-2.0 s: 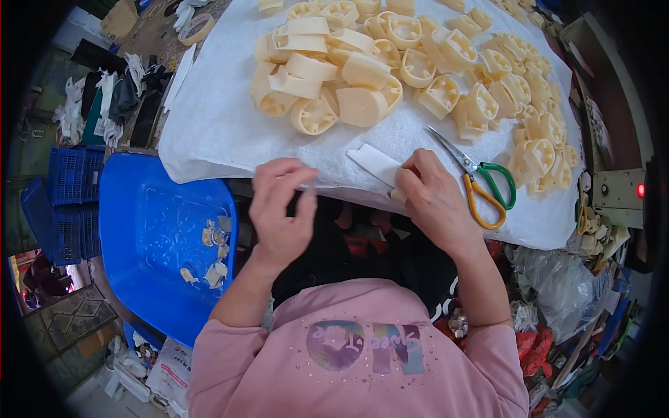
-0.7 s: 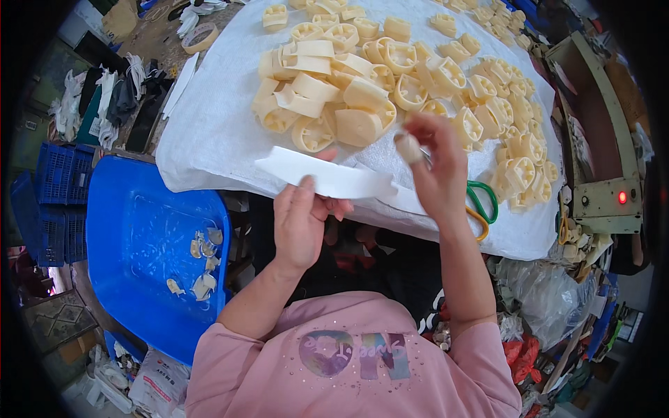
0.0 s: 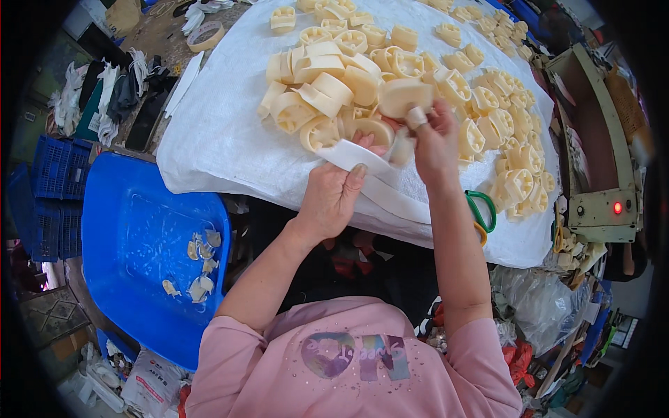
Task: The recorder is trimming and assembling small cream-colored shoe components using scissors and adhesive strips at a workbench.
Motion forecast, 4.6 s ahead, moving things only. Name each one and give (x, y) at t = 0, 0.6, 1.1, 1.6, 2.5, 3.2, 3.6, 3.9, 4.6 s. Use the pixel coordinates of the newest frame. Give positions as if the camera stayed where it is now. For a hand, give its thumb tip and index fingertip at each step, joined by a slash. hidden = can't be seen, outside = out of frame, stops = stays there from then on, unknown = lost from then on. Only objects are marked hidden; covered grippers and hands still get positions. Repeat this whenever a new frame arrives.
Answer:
cream plastic shoe heel: (405, 98) (448, 205) (419, 246) (415, 247) (393, 233) (397, 234) (391, 238) (392, 244) (399, 244)
white-backed silver adhesive strip: (359, 160) (352, 176) (379, 211) (376, 214) (372, 218) (389, 226) (385, 228) (388, 229) (395, 231)
left hand: (362, 165)/(377, 147) (336, 181)/(361, 162) (375, 218)/(401, 194) unknown
right hand: (405, 106)/(409, 96) (454, 226)/(477, 181) (428, 249)/(444, 238) (421, 247)/(443, 239) (408, 254)/(406, 241) (403, 255)/(406, 244) (403, 259)/(405, 242) (400, 264)/(404, 252) (415, 259)/(410, 239)

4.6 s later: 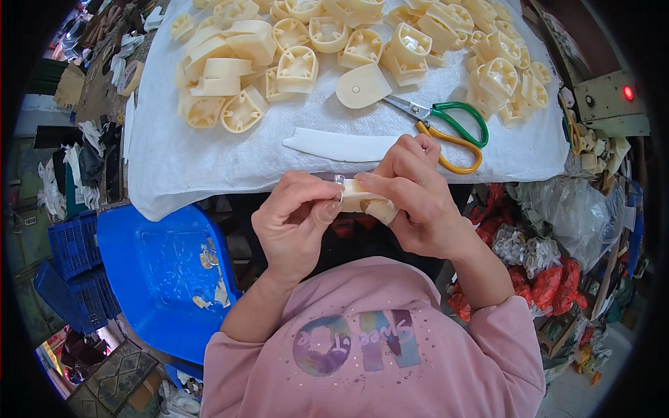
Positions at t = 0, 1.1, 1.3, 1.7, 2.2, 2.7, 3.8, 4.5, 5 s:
cream plastic shoe heel: (358, 195) (349, 192) (321, 178) (360, 218) (364, 206) (368, 204) (371, 196) (380, 208) (383, 194)
white-backed silver adhesive strip: (341, 183) (343, 180) (356, 157) (381, 189) (368, 185) (376, 186) (374, 219) (378, 234) (379, 168)
left hand: (344, 208)/(334, 189) (354, 208)/(347, 203) (323, 199)/(314, 197) (352, 234)/(350, 236) (360, 228)/(355, 233) (351, 216)/(350, 218) (363, 193)/(354, 188) (370, 202)/(365, 189) (377, 215)/(375, 207)
right hand: (386, 207)/(360, 188) (378, 206)/(354, 198) (372, 227)/(364, 194) (415, 196)/(401, 177) (405, 208)/(382, 183) (394, 193)/(376, 164) (387, 185)/(388, 170) (396, 180)/(397, 183) (393, 215)/(375, 142)

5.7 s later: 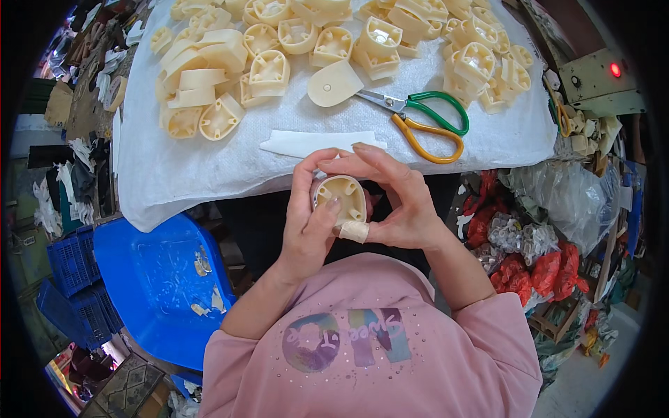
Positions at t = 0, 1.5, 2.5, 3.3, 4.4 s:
cream plastic shoe heel: (340, 202) (338, 198) (332, 184) (355, 199) (353, 184)
white-backed silver adhesive strip: (337, 178) (337, 169) (324, 151) (346, 179) (361, 151)
left hand: (331, 191)/(331, 150) (311, 172)/(331, 149) (266, 170)/(323, 137) (349, 219)/(346, 168) (356, 195)/(348, 151)
right hand: (340, 228)/(350, 140) (360, 194)/(335, 153) (358, 179)/(335, 147) (368, 164)/(361, 165) (377, 164)/(349, 146)

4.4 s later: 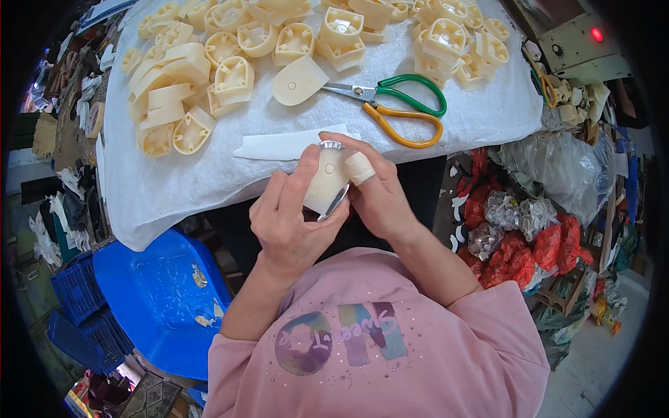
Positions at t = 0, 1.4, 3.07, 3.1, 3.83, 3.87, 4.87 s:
cream plastic shoe heel: (327, 181) (280, 189) hidden hidden hidden hidden hidden
white-backed silver adhesive strip: (331, 146) (277, 210) hidden hidden hidden hidden hidden
stack of white adhesive strips: (293, 145) (293, 145) (259, 150) (258, 151) (265, 150) (264, 150) (268, 143)
left hand: (333, 191)/(315, 148) (275, 222)/(274, 151) (185, 251)/(177, 247) (189, 239)/(180, 233) (298, 198)/(297, 189) (296, 199)/(295, 189) (295, 192)/(300, 167)
right hand: (349, 157)/(320, 143) (414, 122)/(397, 88) (316, 157)/(304, 154) (316, 158)/(305, 155) (318, 161)/(306, 152) (318, 162)/(306, 153) (325, 152)/(303, 146)

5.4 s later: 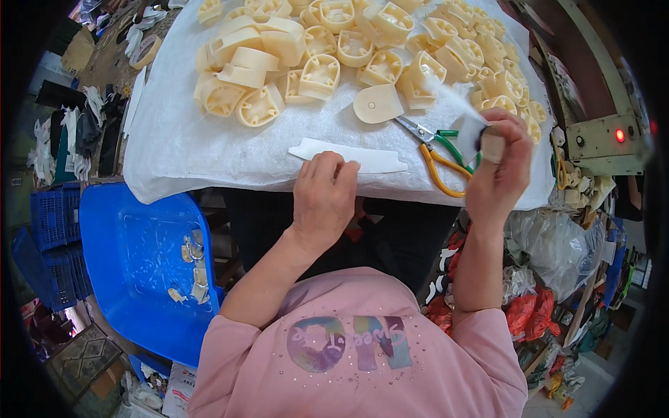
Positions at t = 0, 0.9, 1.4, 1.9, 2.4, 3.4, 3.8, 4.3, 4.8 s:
cream plastic shoe heel: (377, 103) (355, 115) (407, 168) (376, 209) (374, 206) (364, 196) (367, 188) (363, 205) (370, 198)
stack of white adhesive strips: (460, 113) (377, 143) (344, 156) stops
white-backed silver adhesive strip: (349, 158) (281, 158) (301, 170) (316, 183) (321, 189) (340, 193) (345, 186) (348, 192) (356, 193)
left hand: (349, 179)/(356, 165) (260, 158)/(286, 132) (286, 169)/(313, 146) (324, 186)/(358, 155) (323, 192)/(355, 165) (335, 197)/(346, 183) (334, 207)/(338, 172) (353, 204)/(372, 194) (349, 215)/(347, 198)
right hand: (484, 140)/(488, 125) (372, 132)/(367, 111) (405, 184)/(442, 140) (393, 201)/(399, 190) (380, 201)/(392, 189) (378, 220)/(368, 206) (373, 214)/(365, 197) (371, 225)/(365, 216) (383, 212)/(375, 193)

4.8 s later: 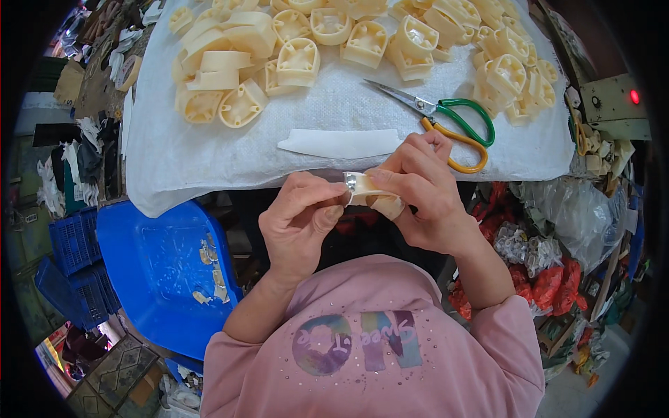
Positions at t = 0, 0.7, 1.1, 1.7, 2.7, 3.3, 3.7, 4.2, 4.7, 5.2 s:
cream plastic shoe heel: (363, 188) (370, 208) (372, 207) (342, 182) (374, 192) (383, 211) (377, 194) (383, 196) (395, 212) (392, 204)
white-backed silver adhesive strip: (349, 183) (353, 201) (355, 211) (381, 160) (381, 175) (387, 185) (387, 177) (380, 219) (393, 238) (387, 182)
left hand: (342, 209)/(339, 189) (370, 200)/(357, 203) (370, 212)/(362, 199) (331, 201)/(336, 202) (368, 214)/(366, 212) (372, 227)/(373, 226) (369, 205)/(365, 200) (375, 195)/(368, 184) (387, 205)/(381, 193) (389, 219)/(390, 211)
right hand: (385, 199)/(369, 181) (391, 218)/(373, 206) (387, 211)/(373, 200) (400, 217)/(415, 185) (410, 202)/(383, 174) (395, 218)/(376, 159) (405, 170)/(391, 122) (393, 188)/(397, 173) (402, 177)/(405, 180) (398, 214)/(384, 148)

